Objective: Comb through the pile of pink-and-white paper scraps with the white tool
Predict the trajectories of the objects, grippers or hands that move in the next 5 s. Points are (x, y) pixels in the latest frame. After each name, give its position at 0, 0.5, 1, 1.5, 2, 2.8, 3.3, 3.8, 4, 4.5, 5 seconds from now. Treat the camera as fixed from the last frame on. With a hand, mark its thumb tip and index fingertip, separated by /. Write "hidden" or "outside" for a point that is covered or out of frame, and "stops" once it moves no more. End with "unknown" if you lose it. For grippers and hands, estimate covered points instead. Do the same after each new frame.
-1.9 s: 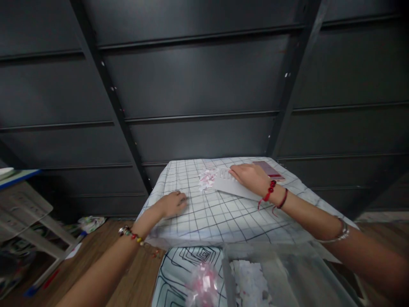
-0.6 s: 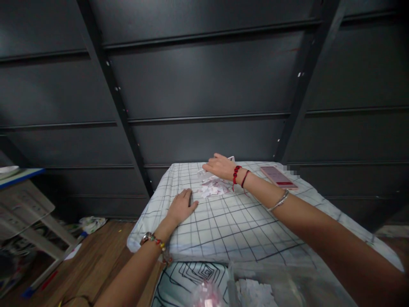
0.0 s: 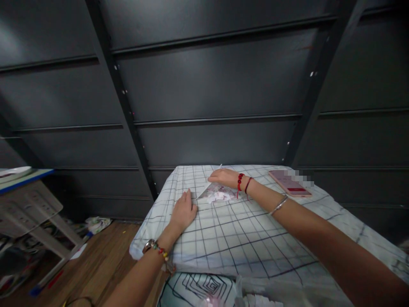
white slotted plastic scraper tool: (215, 188) (227, 187) (230, 188) (236, 191) (238, 196) (253, 211) (252, 213) (248, 217) (245, 214) stops
pile of pink-and-white paper scraps: (222, 194) (226, 193) (224, 194) (224, 194) (228, 196) stops
left hand: (193, 205)/(189, 190) (193, 204)/(192, 193) (194, 203)/(195, 197) stops
right hand: (215, 180)/(212, 183) (228, 181)/(228, 185) (230, 181)/(223, 180) (231, 190)/(223, 187) (246, 191)/(233, 189) (253, 211)/(240, 210) (255, 206)/(240, 203) (255, 206)/(234, 203) (250, 207)/(232, 204) (248, 208)/(234, 204) (248, 210)/(234, 207)

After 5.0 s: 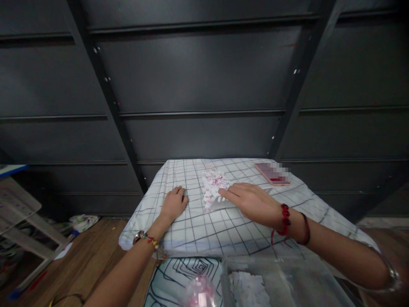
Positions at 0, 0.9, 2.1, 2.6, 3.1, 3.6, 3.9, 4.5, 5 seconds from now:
white slotted plastic scraper tool: (230, 200) (226, 208) (225, 206) (229, 203) (229, 198) (223, 209) (224, 212) (219, 228) (227, 206)
left hand: (185, 196)/(186, 191) (186, 196)/(186, 190) (200, 212)/(197, 191) (198, 212)/(198, 192) (195, 200)/(196, 190) (188, 193)/(189, 189) (189, 196)/(191, 193) (179, 213)/(183, 204) (178, 213)/(182, 204)
right hand: (231, 196)/(219, 195) (232, 196)/(214, 194) (219, 205)/(213, 203) (224, 200)/(217, 199) (229, 192)/(220, 191) (220, 202)/(210, 201) (223, 206)/(212, 205) (221, 220)/(209, 219) (236, 201)/(218, 193)

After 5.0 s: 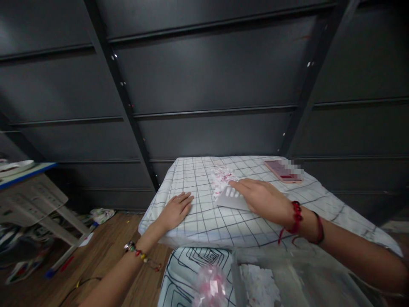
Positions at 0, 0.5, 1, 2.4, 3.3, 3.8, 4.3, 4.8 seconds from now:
white slotted plastic scraper tool: (238, 199) (251, 196) (248, 190) (247, 193) (246, 196) (251, 199) (252, 210) (247, 215)
left hand: (191, 206)/(194, 198) (211, 200)/(207, 188) (213, 203)/(210, 192) unknown
right hand: (247, 194)/(229, 187) (254, 190)/(244, 185) (256, 186)/(240, 181) (254, 189)/(239, 186) (251, 193)/(240, 190) (255, 194)/(246, 193) (254, 203)/(250, 205) (250, 208)/(245, 210)

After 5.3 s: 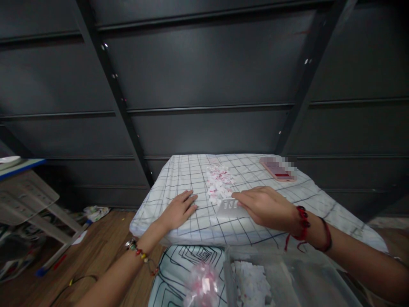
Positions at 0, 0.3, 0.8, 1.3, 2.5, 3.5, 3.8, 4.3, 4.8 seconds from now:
white slotted plastic scraper tool: (238, 208) (237, 208) (240, 195) (238, 197) (232, 193) (233, 191) (233, 194) (232, 201) (227, 198)
right hand: (240, 202)/(234, 200) (240, 202)/(234, 201) (244, 193)/(238, 191) (243, 193)/(237, 191) (236, 190)/(233, 190) (236, 186)/(234, 186) (237, 189)/(235, 189) (236, 195)/(232, 194) (230, 192)/(228, 192)

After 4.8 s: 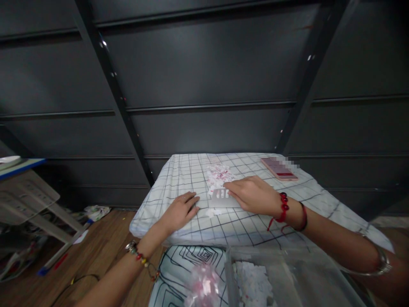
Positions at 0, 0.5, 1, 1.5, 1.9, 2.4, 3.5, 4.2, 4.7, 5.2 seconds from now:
white slotted plastic scraper tool: (229, 198) (230, 199) (235, 209) (235, 195) (238, 199) (241, 205) (230, 193) (238, 199) (235, 204) (232, 204)
right hand: (232, 192)/(229, 192) (233, 194)/(229, 194) (237, 202)/(231, 199) (240, 194)/(236, 193) (241, 194)/(237, 194) (243, 197)/(240, 197) (233, 187)/(231, 187) (241, 191)/(240, 193) (236, 197)/(232, 196) (233, 196)/(229, 196)

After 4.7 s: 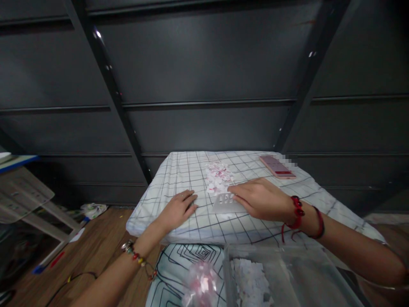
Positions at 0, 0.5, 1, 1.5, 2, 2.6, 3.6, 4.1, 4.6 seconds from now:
white slotted plastic scraper tool: (235, 203) (231, 202) (228, 193) (231, 189) (241, 202) (246, 202) (250, 199) (238, 198) (239, 196)
right hand: (235, 196)/(231, 195) (232, 195)/(228, 194) (230, 185)/(228, 184) (234, 181)/(233, 181) (246, 196)/(243, 196) (252, 197)/(249, 199) (254, 192)/(251, 191) (240, 192)/(238, 192) (241, 188)/(239, 189)

